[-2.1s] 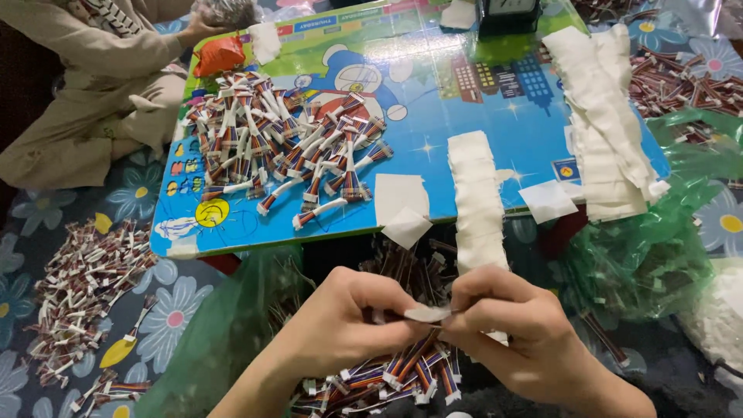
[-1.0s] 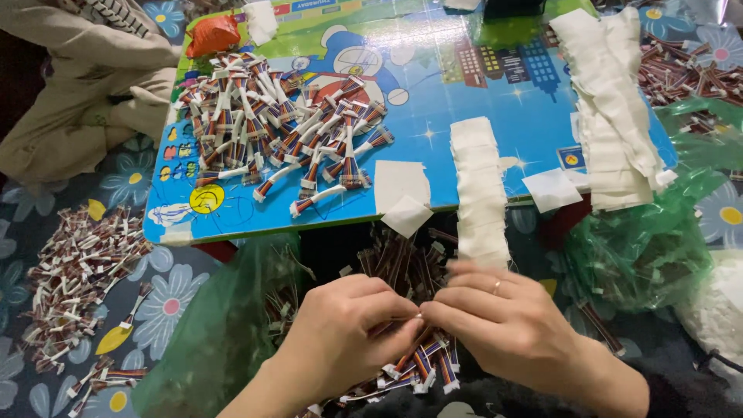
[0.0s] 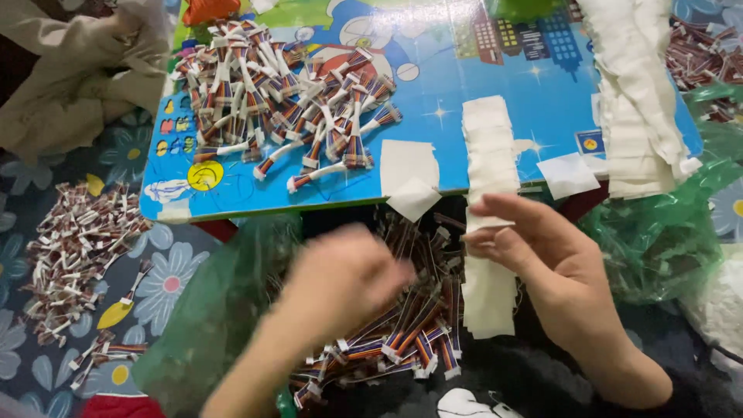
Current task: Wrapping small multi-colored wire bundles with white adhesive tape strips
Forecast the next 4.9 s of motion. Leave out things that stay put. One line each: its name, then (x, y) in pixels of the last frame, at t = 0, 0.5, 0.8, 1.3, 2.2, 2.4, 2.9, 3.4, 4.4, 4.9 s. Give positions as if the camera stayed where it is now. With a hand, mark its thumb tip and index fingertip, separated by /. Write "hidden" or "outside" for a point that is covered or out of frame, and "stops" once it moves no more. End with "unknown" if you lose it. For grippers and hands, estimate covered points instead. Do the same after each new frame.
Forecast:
multi-colored wire bundle with white connectors: hidden (403, 308) (408, 303) (416, 314) (498, 246) (487, 235) (443, 250) (438, 264) (442, 308) (435, 304)
white tape piece: (414, 200) (414, 200) (414, 200) (414, 200) (455, 266) (436, 265) (436, 275) (442, 269) (444, 303) (433, 304)
left hand: (407, 274)/(380, 290) (394, 324)/(387, 322) (400, 309)/(403, 285) (427, 316)/(423, 317) (441, 271)/(432, 212) (422, 263)/(427, 253) (451, 269)/(437, 277) (408, 282)/(410, 300) (423, 318)/(424, 312) (419, 307)/(424, 300)
right hand: (500, 242)/(486, 200) (427, 323)/(409, 308) (430, 311)/(414, 309) (440, 332)/(423, 348) (513, 251)/(486, 263) (497, 251)/(475, 231) (471, 291)/(442, 270) (470, 286)/(467, 278) (457, 325)/(450, 313) (453, 316)/(445, 307)

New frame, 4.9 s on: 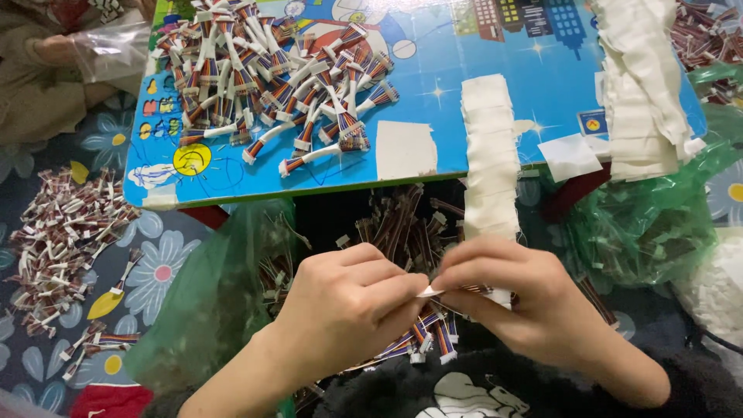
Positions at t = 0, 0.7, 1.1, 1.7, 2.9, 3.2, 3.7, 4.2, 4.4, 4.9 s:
multi-colored wire bundle with white connectors: (432, 291) (424, 289) (409, 265) hidden hidden hidden hidden hidden hidden hidden
multi-colored wire bundle with white connectors: hidden hidden hidden (417, 261) (449, 263) (586, 202) (599, 196) (509, 216) (479, 217) (439, 230)
white tape piece: (570, 157) (570, 157) (570, 157) (570, 157) (570, 157) (570, 157) (571, 180) (467, 212) (479, 255) (437, 255)
left hand: (416, 294)/(421, 287) (425, 289)/(411, 288) (427, 288)/(439, 282) (371, 233)/(381, 178) (454, 281)/(463, 270) (519, 197)/(536, 176) (546, 187)/(550, 185) (441, 230)/(448, 226) (458, 277)/(455, 257) (446, 243)/(420, 254)
right hand: (451, 303)/(443, 293) (433, 292)/(429, 271) (438, 288)/(434, 315) (433, 278)/(424, 276) (473, 284)/(454, 287) (609, 220)/(585, 217) (607, 205)/(578, 196) (518, 233)/(497, 227) (491, 235)/(477, 223) (475, 261)/(444, 238)

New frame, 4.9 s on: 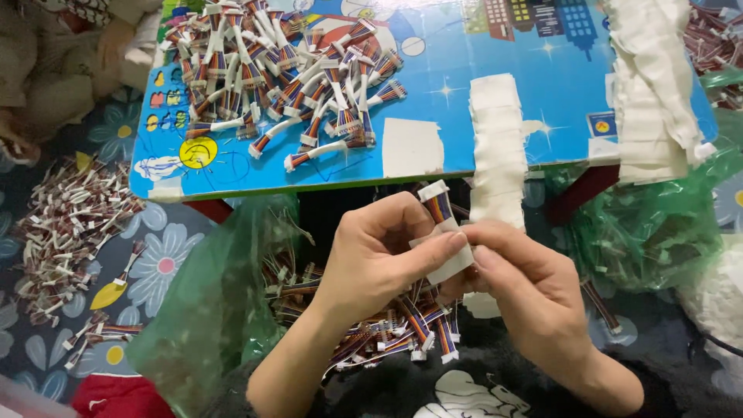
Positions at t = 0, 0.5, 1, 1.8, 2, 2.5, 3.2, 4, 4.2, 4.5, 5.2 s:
multi-colored wire bundle with white connectors: (447, 230) (439, 256) (435, 269) (429, 276) (425, 270) (309, 106) hidden hidden hidden hidden hidden
multi-colored wire bundle with white connectors: hidden hidden hidden hidden hidden hidden (398, 259) (529, 258) (532, 274) (534, 266) (501, 259)
white tape piece: (445, 254) (446, 241) (443, 261) (431, 276) (425, 270) hidden hidden hidden hidden hidden hidden
left hand: (454, 243)/(427, 253) (412, 270)/(434, 266) (430, 290)/(425, 278) (418, 278)/(417, 274) (421, 266)/(409, 267) (325, 104)/(322, 121) (374, 243)/(382, 212) (473, 271)/(473, 263) (476, 269)/(473, 265) (491, 292)/(488, 285) (451, 286)/(451, 243)
right hand: (482, 261)/(451, 238) (471, 273)/(472, 261) (460, 272)/(452, 258) (450, 283)/(440, 270) (437, 279)/(425, 258) (390, 279)/(376, 268) (412, 271)/(404, 274) (553, 267)/(532, 258) (540, 275)/(516, 260) (546, 277)/(521, 258) (516, 282)/(494, 275)

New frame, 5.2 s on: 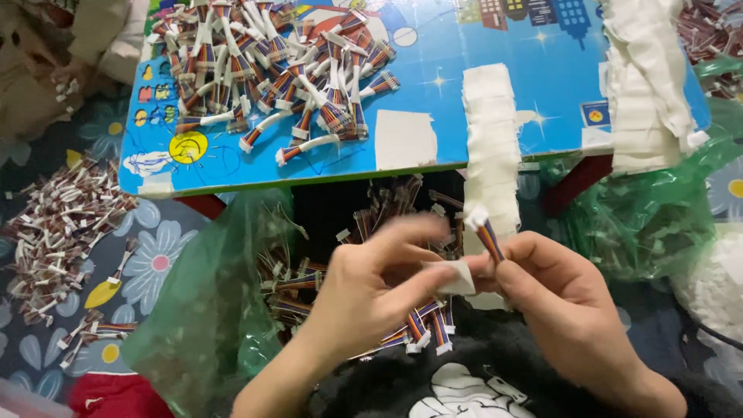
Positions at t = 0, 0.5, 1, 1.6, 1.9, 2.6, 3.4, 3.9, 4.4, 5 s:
multi-colored wire bundle with white connectors: (493, 251) (440, 247) (442, 256) (451, 286) (442, 293) (431, 287) hidden hidden hidden hidden
multi-colored wire bundle with white connectors: hidden hidden hidden hidden hidden hidden (406, 301) (417, 276) (430, 289) (521, 262)
white tape piece: (453, 276) (443, 271) (447, 259) (444, 286) (445, 292) (431, 287) hidden hidden hidden hidden
left hand: (443, 279)/(443, 236) (447, 257)/(429, 275) (422, 254)/(421, 259) (438, 305)/(436, 296) (426, 304)/(430, 295) (429, 282)/(418, 272) (351, 201)/(355, 172) (409, 241)/(419, 219) (431, 297)/(430, 293) (466, 254)/(463, 247)
right hand: (508, 274)/(487, 268) (462, 283)/(441, 258) (468, 284)/(467, 276) (459, 302)/(444, 268) (458, 302)/(448, 291) (448, 296)/(440, 276) (414, 312)/(393, 292) (425, 289)/(405, 307) (444, 304)/(423, 312) (531, 266)/(513, 266)

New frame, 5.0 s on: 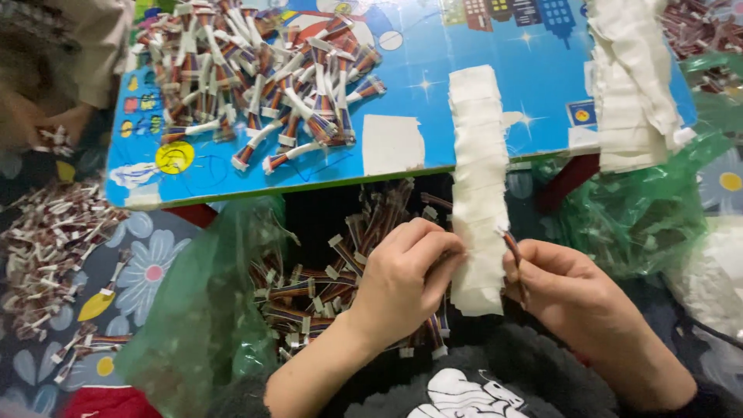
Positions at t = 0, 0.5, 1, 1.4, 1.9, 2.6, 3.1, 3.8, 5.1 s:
multi-colored wire bundle with white connectors: (517, 265) (517, 261) (518, 260) (551, 225) (498, 270) (449, 264) (446, 269) (429, 293) (419, 299)
white tape piece: hidden hidden hidden (498, 327) (457, 292) (444, 280) (448, 268) (429, 292) (419, 299)
left hand: (461, 259)/(457, 252) (457, 262)/(454, 252) (462, 259)/(462, 251) (476, 369)/(476, 353) (461, 294)/(462, 278) (452, 275)/(437, 294) (430, 286)/(432, 300) (415, 311)/(411, 302) (403, 299)/(406, 295)
right hand: (527, 268)/(509, 269) (526, 268)/(510, 267) (528, 268)/(511, 267) (563, 241)/(550, 243) (514, 293)/(488, 289) (482, 299)/(453, 279) (475, 303)/(471, 290) (450, 294)/(440, 290) (437, 308)/(426, 293)

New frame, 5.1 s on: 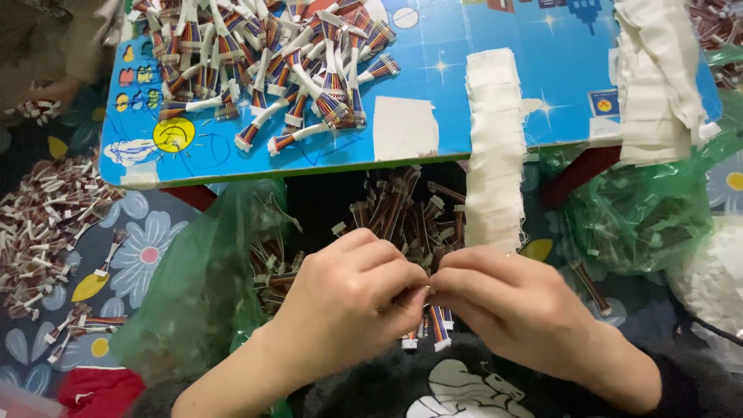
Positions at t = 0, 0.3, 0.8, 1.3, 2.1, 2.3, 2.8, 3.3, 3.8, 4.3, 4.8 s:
multi-colored wire bundle with white connectors: (430, 290) (435, 287) (429, 282) (433, 288) (443, 255) (435, 259) (456, 233) (468, 159) (296, 6) hidden hidden
white tape piece: (430, 290) (435, 287) (429, 282) (435, 264) (443, 241) (433, 250) (457, 228) (468, 155) (301, 9) hidden hidden
pile of taped wire bundles: (267, 60) (267, 60) (267, 60) (267, 60) (267, 60) (267, 60) (267, 60) (267, 60) (267, 60) (251, 20) (254, 27)
taped multi-colored wire bundle: hidden hidden hidden hidden hidden hidden (306, 60) (413, 189) (280, 0) hidden hidden
left hand: (413, 290)/(417, 286) (422, 289)/(424, 283) (416, 291)/(419, 277) (430, 300)/(447, 273) (332, 117)/(340, 127) (325, 73)/(281, 51) (294, 71)/(315, 52) (402, 210)/(412, 194) (317, 33)/(311, 66) (343, 64)/outside (371, 292)/(368, 291)
right hand: (447, 299)/(437, 283) (450, 291)/(439, 278) (446, 288)/(437, 270) (463, 283)/(435, 285) (451, 264)/(423, 267) (440, 271)/(410, 266) (457, 251)/(437, 249) (447, 174)/(429, 168) (390, 241)/(395, 145) (422, 247)/(405, 170) (428, 261)/(402, 222)

